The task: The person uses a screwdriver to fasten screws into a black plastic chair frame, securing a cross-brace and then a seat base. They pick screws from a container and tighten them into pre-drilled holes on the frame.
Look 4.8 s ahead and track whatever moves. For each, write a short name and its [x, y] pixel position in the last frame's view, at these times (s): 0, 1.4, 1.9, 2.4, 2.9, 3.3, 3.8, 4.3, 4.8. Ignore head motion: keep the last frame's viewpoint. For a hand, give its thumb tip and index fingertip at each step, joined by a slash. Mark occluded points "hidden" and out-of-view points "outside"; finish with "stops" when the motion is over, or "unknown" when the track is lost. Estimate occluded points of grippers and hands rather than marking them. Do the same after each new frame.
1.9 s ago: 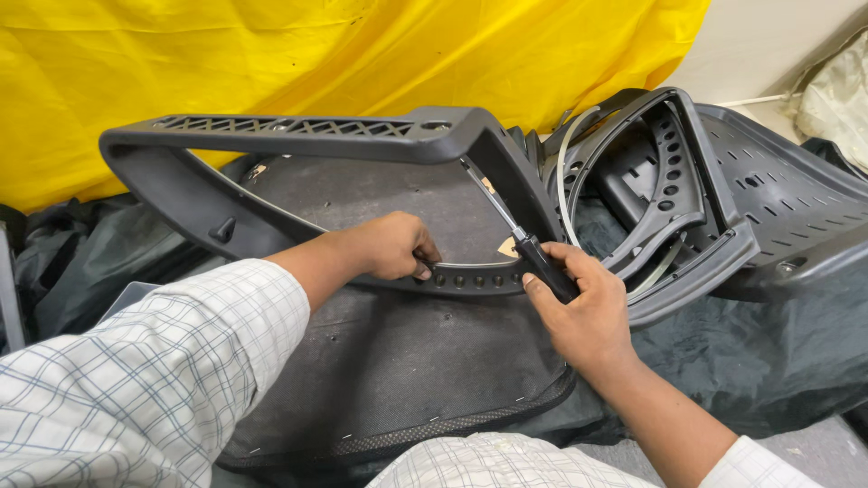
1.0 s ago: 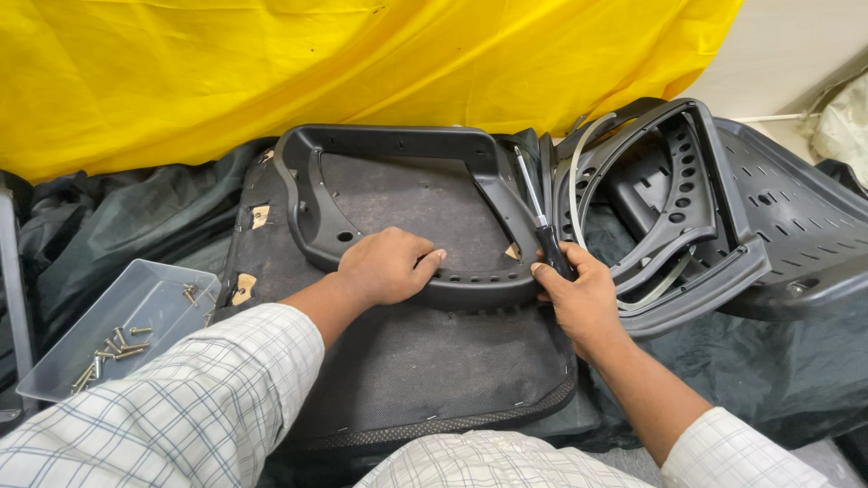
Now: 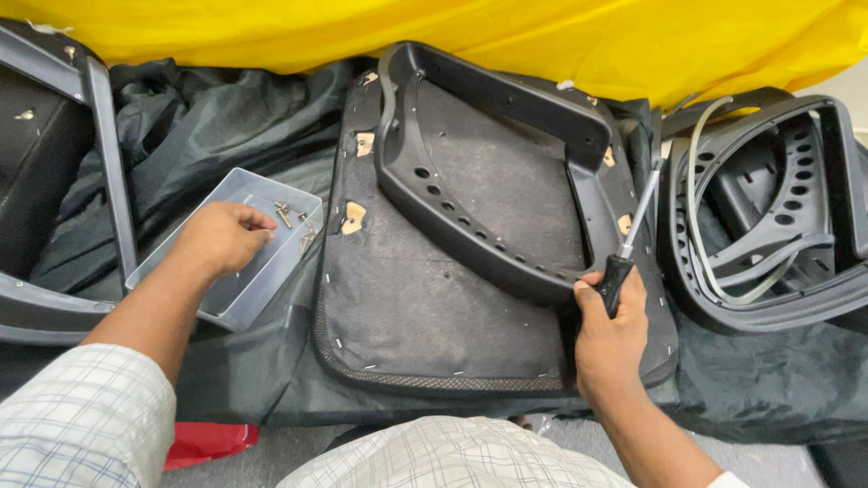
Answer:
black plastic chair armrest frame: [450, 206] [425, 219] [443, 229] [429, 210] [439, 213] [445, 216] [454, 210] stops
black-handled screwdriver: [625, 251] [597, 277] [578, 286] [580, 278] [572, 281] [595, 277] [592, 263] [658, 224] [670, 208]
left hand: [271, 237]/[272, 230] [287, 268]/[279, 260] [285, 273]/[281, 268] [286, 260]/[282, 263] [254, 214]/[245, 221] [350, 167]/[341, 168] [516, 222]/[510, 218] [513, 221]/[513, 220] [520, 205]/[523, 204]
right hand: [581, 289]/[590, 286] [558, 304]/[564, 298] [550, 316]/[558, 299] [548, 298]/[558, 287] [551, 312]/[553, 289] [577, 312]/[579, 280] [608, 305]/[617, 277] [693, 230]/[715, 205] [750, 199]/[756, 194]

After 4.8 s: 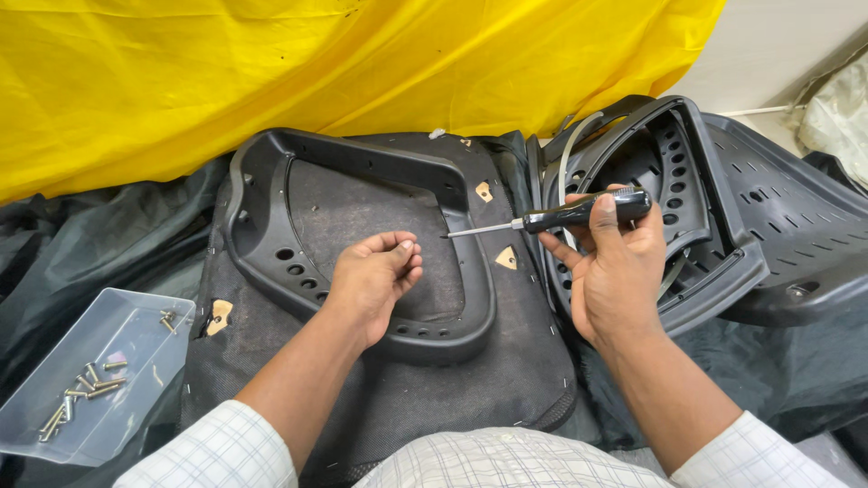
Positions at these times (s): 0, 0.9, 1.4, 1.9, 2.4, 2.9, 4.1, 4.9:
black-handled screwdriver: [540, 221] [549, 236] [548, 232] [518, 231] [488, 229] [504, 225] [524, 221] [537, 224]
small dark screw: hidden [444, 249] [444, 251] [414, 260] [386, 255] [397, 243] [412, 237] [436, 265]
left hand: [408, 244]/[413, 241] [439, 250]/[443, 247] [437, 248]/[438, 244] [406, 255]/[409, 245] [374, 257]/[375, 247] [387, 242]/[393, 237] [405, 239]/[410, 239] [425, 281]/[434, 280]
right hand: [604, 201]/[612, 192] [612, 219]/[616, 214] [617, 209]/[619, 202] [588, 205]/[583, 197] [553, 198]/[544, 196] [578, 202]/[562, 199] [596, 203]/[595, 193] [607, 185]/[612, 163]

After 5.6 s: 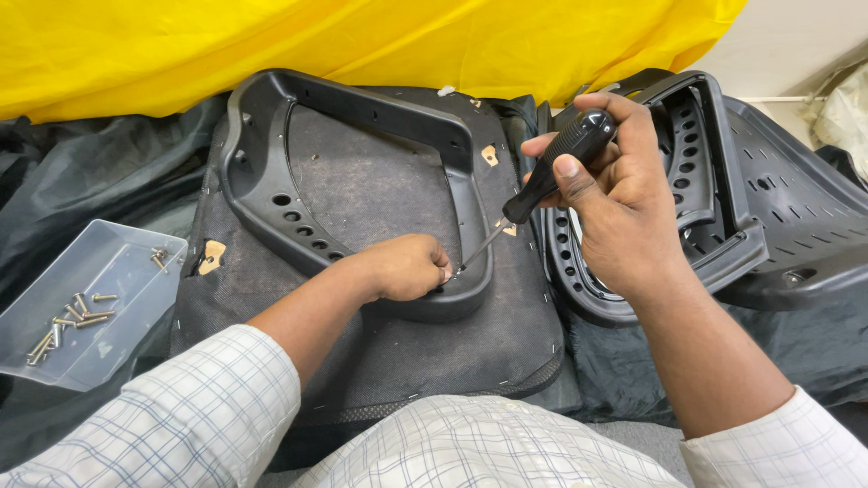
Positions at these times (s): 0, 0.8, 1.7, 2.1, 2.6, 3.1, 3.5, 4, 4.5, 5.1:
black-handled screwdriver: [525, 202] [491, 201] [466, 197] [464, 199] [464, 200] [472, 201] [477, 204] [480, 202] [469, 204] [468, 208]
left hand: [444, 277]/[446, 284] [442, 278]/[442, 287] [441, 280]/[445, 286] [451, 292]/[441, 301] [463, 293]/[440, 303] [477, 327]/[430, 304] [467, 327]/[432, 303] [464, 325]/[430, 304] [463, 326]/[426, 305] [461, 328]/[422, 312]
right hand: [559, 157]/[580, 108] [513, 162]/[527, 88] [486, 121]/[483, 95] [467, 121]/[470, 91] [482, 123]/[471, 93] [484, 132]/[493, 99] [505, 133]/[503, 102] [490, 138]/[508, 103] [490, 134]/[500, 107] [464, 153]/[485, 116]

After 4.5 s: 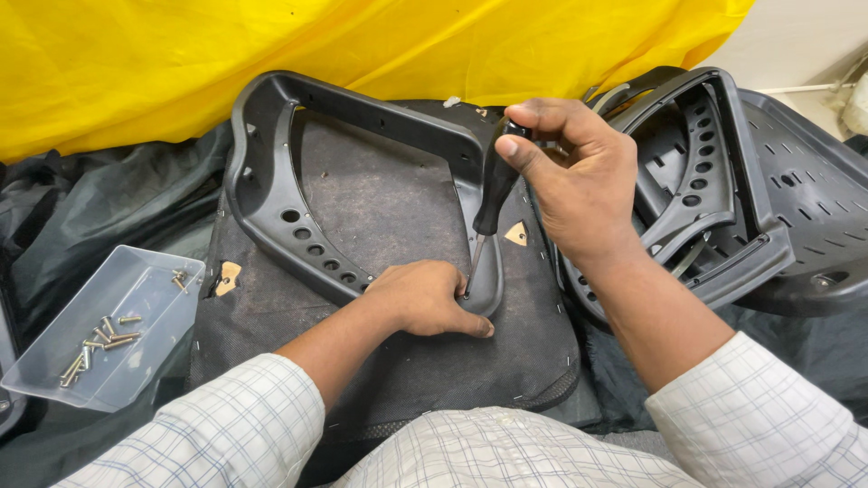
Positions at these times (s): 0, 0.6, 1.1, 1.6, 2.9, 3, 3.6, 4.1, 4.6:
black-handled screwdriver: [487, 217] [486, 221] [479, 223] [474, 226] [478, 235] [478, 236] [470, 231] [477, 227] [475, 223]
right hand: [506, 147]/[515, 119] [480, 166]/[500, 128] [464, 181]/[485, 125] [474, 165]/[474, 120] [459, 192]/[475, 153] [458, 189]/[472, 143] [469, 186]/[469, 129] [480, 171]/[488, 129] [470, 182]/[481, 115]

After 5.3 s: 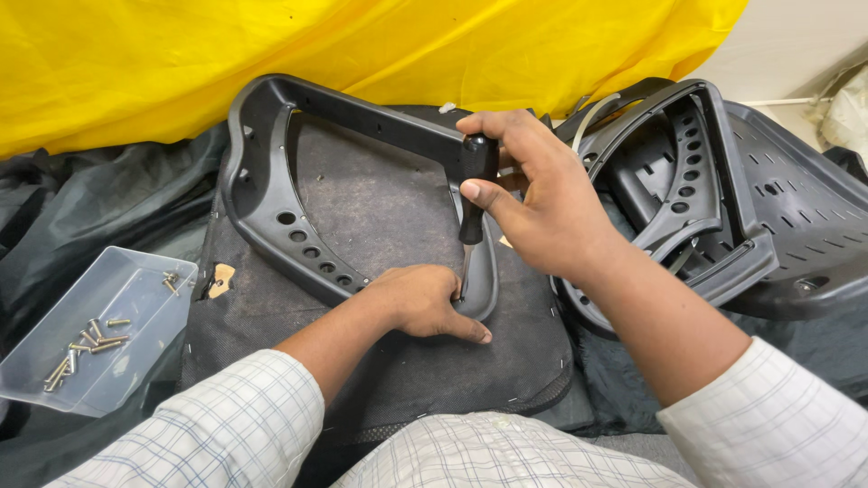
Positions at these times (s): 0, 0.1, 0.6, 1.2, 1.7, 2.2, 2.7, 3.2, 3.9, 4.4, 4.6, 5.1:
black-handled screwdriver: [471, 222] [470, 223] [470, 221] [472, 223] [469, 226] [465, 228] [462, 236] [460, 228] [460, 227] [454, 231] [451, 234] [451, 216]
left hand: [486, 344]/[445, 321] [486, 345]/[444, 318] [485, 345]/[445, 319] [483, 345]/[445, 317] [483, 342]/[441, 316] [483, 344]/[441, 322] [482, 346]/[442, 325] [482, 343]/[443, 324] [482, 338]/[443, 320] [484, 338]/[445, 316] [484, 335]/[444, 314] [487, 334]/[443, 301]
right hand: [469, 194]/[463, 132] [474, 185]/[457, 125] [470, 187]/[454, 119] [474, 180]/[456, 128] [469, 186]/[448, 122] [461, 195]/[439, 125] [459, 217]/[455, 153] [453, 200]/[444, 139] [464, 201]/[450, 144] [449, 198]/[431, 141] [459, 174]/[428, 185] [438, 118]/[433, 161]

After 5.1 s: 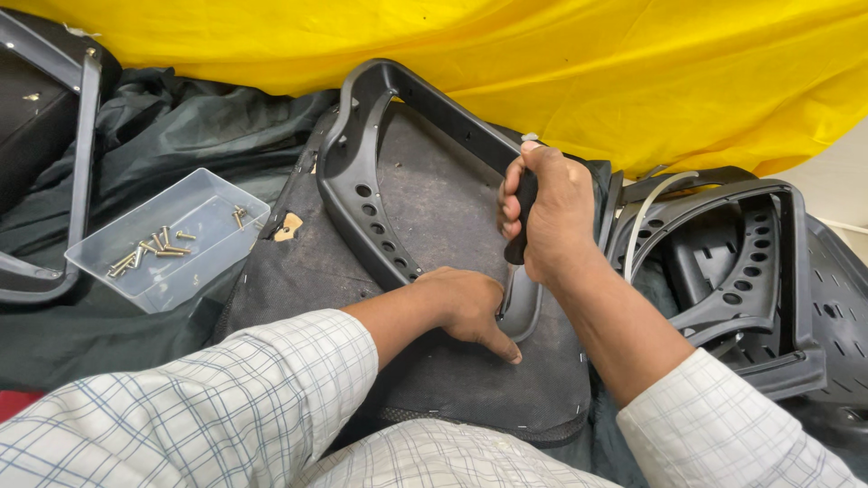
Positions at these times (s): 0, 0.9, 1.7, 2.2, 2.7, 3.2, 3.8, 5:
black plastic chair armrest frame: [380, 226] [378, 226] [381, 228] [379, 228] [381, 230] [382, 236] [404, 257] [383, 173]
black-handled screwdriver: [518, 241] [518, 262] [532, 261] [525, 267] [543, 264] [551, 264] hidden [470, 376]
left hand: [514, 366]/[477, 320] [514, 360]/[482, 327] [514, 360]/[473, 333] [512, 361]/[476, 329] [514, 359]/[475, 332] [531, 337]/[485, 329] [426, 307]/[383, 250] [85, 248]/[52, 224]
right hand: [536, 148]/[518, 185] [542, 186]/[522, 229] [563, 181]/[547, 217] [564, 181]/[537, 218] [595, 176]/[566, 210] [532, 268]/[527, 271] [517, 336]/[513, 339] [449, 278]/[434, 297]

